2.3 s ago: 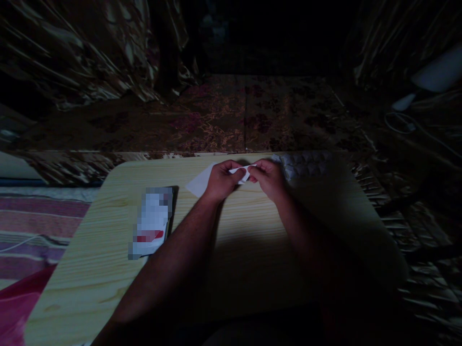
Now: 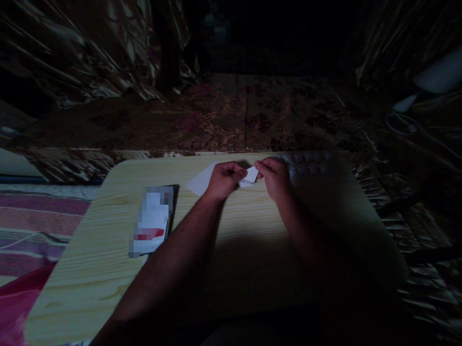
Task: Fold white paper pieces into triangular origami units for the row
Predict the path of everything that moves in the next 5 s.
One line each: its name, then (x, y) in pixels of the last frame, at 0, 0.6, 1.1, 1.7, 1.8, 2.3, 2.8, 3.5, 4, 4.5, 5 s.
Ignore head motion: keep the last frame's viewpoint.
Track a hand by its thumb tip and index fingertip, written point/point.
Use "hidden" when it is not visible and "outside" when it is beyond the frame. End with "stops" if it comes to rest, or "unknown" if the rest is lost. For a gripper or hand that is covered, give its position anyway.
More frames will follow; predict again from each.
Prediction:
small folded white paper piece: (250, 174) (249, 164) stops
left hand: (248, 171)/(245, 175) (243, 166)/(240, 168) (248, 166)/(243, 167) (245, 165)/(244, 165) (245, 166)/(243, 166) (244, 167)/(244, 168) (245, 167)/(243, 170) (245, 168)/(242, 171) (243, 169)/(242, 171) (244, 167)/(243, 168) (247, 168)/(245, 167)
right hand: (255, 161)/(259, 171) (259, 158)/(261, 165) (253, 163)/(255, 169) (251, 165)/(253, 169) (250, 166)/(252, 170) (251, 166)/(252, 169) (250, 166)/(252, 170) stops

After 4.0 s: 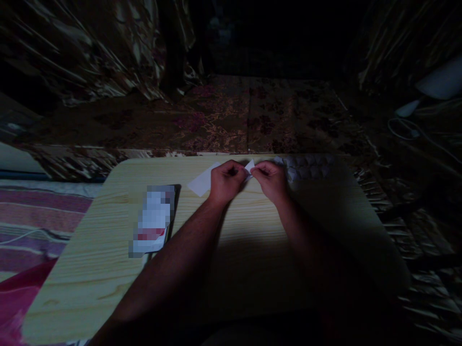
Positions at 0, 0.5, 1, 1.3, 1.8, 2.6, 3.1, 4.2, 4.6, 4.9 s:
right hand: (251, 169)/(253, 173) (251, 169)/(254, 173) (250, 171)/(254, 176) (250, 172)/(253, 177) (248, 172)/(253, 178) (249, 171)/(255, 163) (251, 170)/(248, 169) (251, 172)/(249, 172) stops

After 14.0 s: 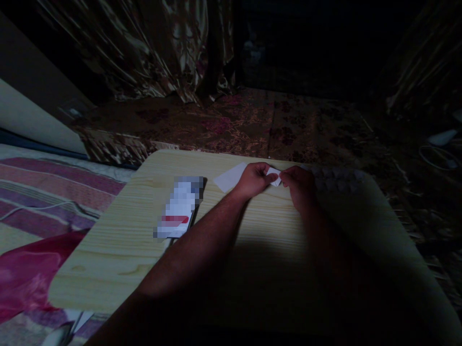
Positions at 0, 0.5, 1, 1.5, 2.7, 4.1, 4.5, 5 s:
left hand: (278, 176)/(273, 178) (278, 179)/(276, 180) (277, 180)/(275, 181) (277, 179)/(273, 181) (276, 172)/(275, 165) (273, 168)/(271, 163) (276, 170)/(275, 166) (275, 171)/(275, 166)
right hand: (280, 173)/(282, 177) (280, 173)/(282, 177) (280, 173)/(280, 177) (279, 174)/(279, 178) (275, 176)/(276, 178) (273, 177)/(277, 170) (275, 176)/(276, 173) (272, 179)/(273, 177)

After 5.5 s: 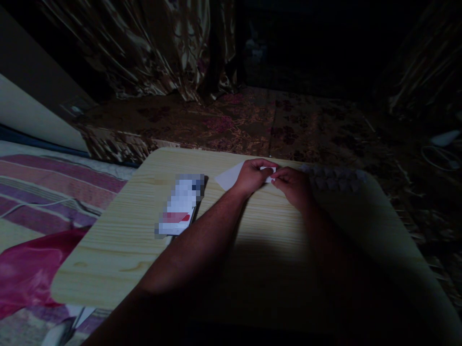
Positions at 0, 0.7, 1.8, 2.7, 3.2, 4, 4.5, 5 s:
small folded white paper piece: (269, 174) (273, 175) stops
right hand: (271, 180)/(271, 178) (278, 171)/(278, 173) (279, 171)/(278, 173) (280, 169)/(281, 170) (279, 172)/(283, 170) (275, 172)/(276, 172) (276, 175)/(276, 178) (278, 175)/(277, 178)

